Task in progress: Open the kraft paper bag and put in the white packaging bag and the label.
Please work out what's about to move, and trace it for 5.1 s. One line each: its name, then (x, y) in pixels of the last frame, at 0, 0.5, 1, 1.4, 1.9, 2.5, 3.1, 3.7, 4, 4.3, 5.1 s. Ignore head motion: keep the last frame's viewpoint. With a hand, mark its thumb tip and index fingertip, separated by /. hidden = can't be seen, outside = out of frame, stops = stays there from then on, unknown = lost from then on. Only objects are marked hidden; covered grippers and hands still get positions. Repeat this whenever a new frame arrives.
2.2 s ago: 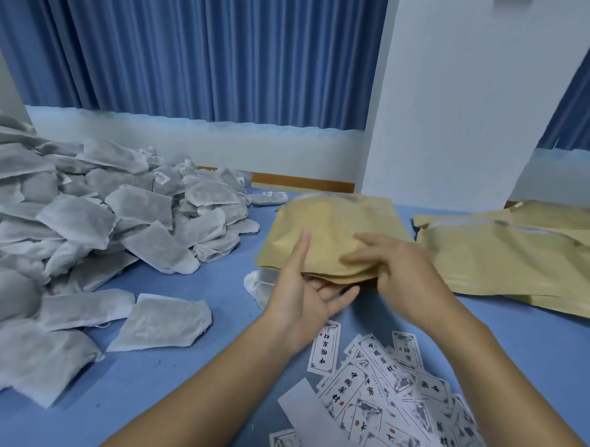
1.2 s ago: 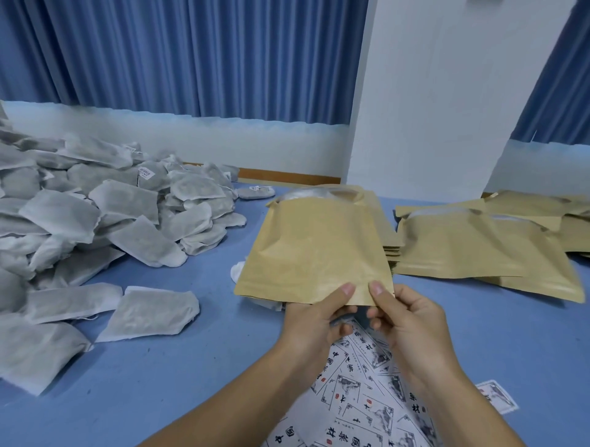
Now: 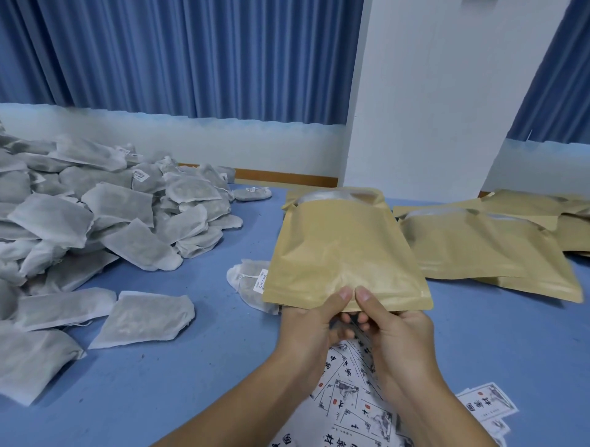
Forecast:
kraft paper bag: (346, 253) (368, 250) (375, 253) (365, 256) (350, 250) (434, 191) (478, 195) stops
kraft paper bag: (294, 219) (294, 219) (294, 219) (294, 219) (294, 219) (294, 219) (294, 219) (343, 226) (339, 224) (343, 222) (319, 235)
left hand: (351, 291)/(348, 295) (330, 273)/(345, 290) (339, 286)/(341, 293) (349, 294)/(345, 292) (330, 278)/(324, 281) (411, 208)/(412, 199) (340, 236)/(334, 245) (333, 259)/(320, 255) (326, 256)/(318, 253) (299, 242)/(312, 237) (323, 257)/(346, 268)
right hand: (356, 292)/(359, 306) (375, 283)/(372, 291) (347, 290)/(351, 304) (351, 291)/(357, 305) (391, 279)/(382, 285) (486, 228)/(490, 213) (376, 251)/(358, 239) (342, 258)/(352, 260) (342, 257)/(351, 266) (361, 261)/(349, 261) (329, 279)/(330, 262)

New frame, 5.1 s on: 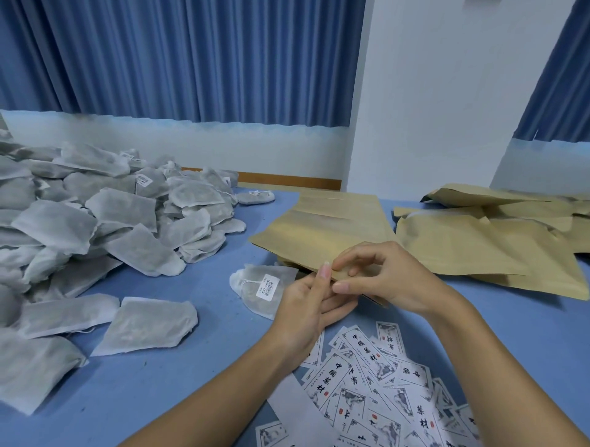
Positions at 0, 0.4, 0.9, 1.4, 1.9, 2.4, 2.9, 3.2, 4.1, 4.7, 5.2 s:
kraft paper bag: (323, 240) (327, 245) (320, 236) (321, 241) (313, 224) (327, 214) (339, 221) (337, 224) (342, 213) (339, 226) (338, 223)
white sachet: (263, 288) (263, 288) (263, 288) (263, 288) (263, 288) (263, 288) (263, 288) (263, 288) (263, 288) (263, 288) (269, 253)
printed paper label: hidden hidden hidden hidden hidden (366, 356) (366, 356) (372, 364) (357, 232) hidden hidden
left hand: (327, 262)/(351, 272) (344, 278)/(358, 289) (322, 268)/(343, 273) (325, 282)/(328, 298) (334, 252)/(335, 248) (365, 250)/(365, 248) (385, 384)/(387, 336) (375, 372)/(376, 355) (328, 243)/(342, 236) (318, 265)/(315, 276) (262, 274)/(262, 234)
right hand: (333, 284)/(334, 267) (343, 288)/(342, 284) (334, 269)/(330, 270) (355, 236)/(347, 221) (362, 242)/(341, 233) (378, 225)/(354, 192) (393, 234)/(368, 214) (392, 241)/(364, 223) (387, 235)/(364, 221) (381, 241)/(351, 216) (379, 241)/(351, 211)

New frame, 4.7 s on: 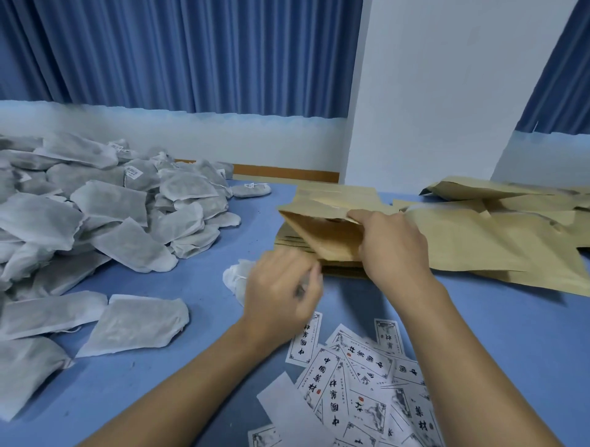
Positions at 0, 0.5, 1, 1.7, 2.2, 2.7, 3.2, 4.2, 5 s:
kraft paper bag: (336, 221) (337, 217) (323, 215) (330, 220) (330, 214) (329, 212) (312, 214) (301, 212) (306, 211)
white sachet: (242, 281) (258, 250) hidden hidden hidden hidden hidden hidden hidden
white sachet: (305, 287) (305, 287) (305, 287) (300, 282) (311, 254) hidden hidden hidden hidden
left hand: (315, 262)/(311, 273) (256, 271)/(256, 229) (334, 238)/(336, 220) (303, 296)/(303, 274) (304, 259)/(317, 239) (334, 230)/(339, 225) (171, 227)/(161, 216) (139, 215)/(110, 206) (152, 219)/(132, 214)
right hand: (380, 236)/(350, 210) (378, 236)/(349, 205) (361, 227)/(330, 200) (379, 242)/(346, 214) (373, 237)/(342, 205) (362, 233)/(334, 212) (331, 233)/(309, 216) (322, 233)/(304, 220) (319, 235)/(301, 225)

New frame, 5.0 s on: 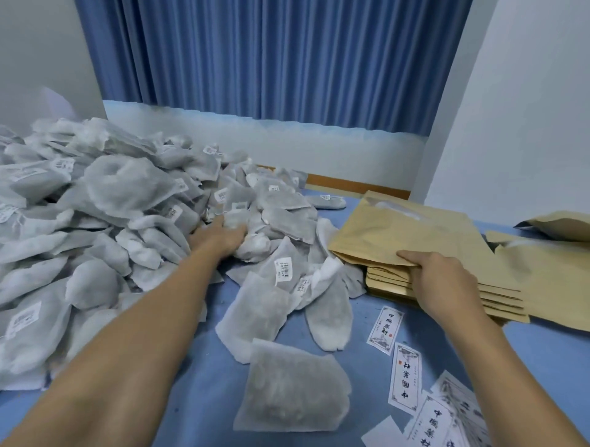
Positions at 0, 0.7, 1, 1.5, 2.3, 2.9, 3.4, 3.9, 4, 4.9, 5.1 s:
kraft paper bag: (406, 235) (411, 234) (427, 237) (413, 235) (444, 237) (449, 239) (429, 231) (420, 239) (419, 239) (426, 229) (428, 230)
white sachet: (235, 219) (334, 195) (379, 227) (415, 263) hidden hidden hidden hidden hidden hidden hidden
white sachet: hidden (346, 158) (403, 218) (421, 218) (441, 230) (415, 207) hidden hidden hidden hidden hidden
white sachet: hidden (364, 328) (364, 328) (364, 328) (364, 328) (364, 328) (364, 328) (381, 330) (385, 327) hidden hidden
left hand: (243, 223)/(223, 216) (322, 214)/(334, 181) (366, 248)/(375, 225) (386, 276)/(404, 262) (429, 210)/(436, 189) (416, 227)/(416, 224) (400, 255)/(408, 242) (390, 353)/(394, 317) (373, 343)/(394, 332) (417, 245)/(415, 236) (444, 255)/(446, 262)
right hand: (420, 264)/(396, 249) (431, 246)/(414, 231) (437, 248)/(415, 232) (438, 246)/(409, 234) (434, 263)/(405, 247) (446, 257)/(415, 238) (436, 241)/(415, 238) (451, 249)/(422, 232) (450, 249)/(421, 233) (438, 236)/(433, 256) (479, 227)/(451, 205)

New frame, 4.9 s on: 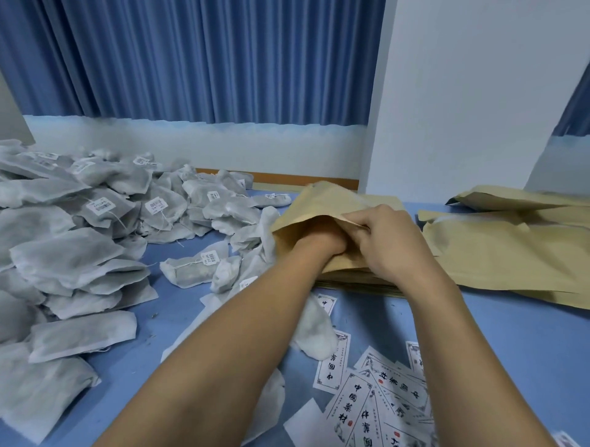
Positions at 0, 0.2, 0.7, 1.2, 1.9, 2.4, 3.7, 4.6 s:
kraft paper bag: (336, 217) (340, 217) (345, 227) (342, 244) (338, 253) (331, 260) (388, 265) (381, 265)
left hand: (344, 232)/(344, 224) (364, 239)/(366, 245) (324, 227)/(325, 278) (302, 253)/(315, 251) (335, 281)/(338, 280) (377, 309)/(369, 327) (367, 297)/(366, 300) (342, 297)/(354, 318)
right hand: (349, 222)/(344, 241) (382, 209)/(358, 192) (393, 224)/(357, 197) (354, 299)/(339, 278) (385, 302)/(376, 303) (392, 307)/(384, 314) (395, 304)/(399, 317) (441, 311)/(435, 291)

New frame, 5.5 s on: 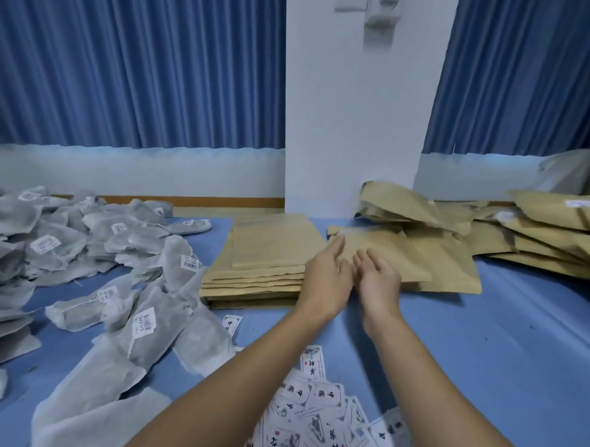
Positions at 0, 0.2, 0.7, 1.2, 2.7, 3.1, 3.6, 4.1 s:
kraft paper bag: (275, 241) (275, 241) (263, 248) (262, 249) (243, 268) (245, 269) (249, 265) (242, 267)
left hand: (340, 263)/(351, 247) (288, 270)/(292, 257) (228, 288)/(250, 279) (234, 274)/(230, 274) (244, 300)/(263, 308) (246, 302)/(263, 307) (244, 302)/(259, 306) (238, 301)/(243, 313)
right hand: (357, 263)/(361, 251) (320, 281)/(308, 254) (267, 285)/(268, 282) (280, 278)/(274, 283) (251, 313)/(257, 301) (255, 315)/(261, 302) (246, 301)/(248, 303) (281, 272)/(274, 269)

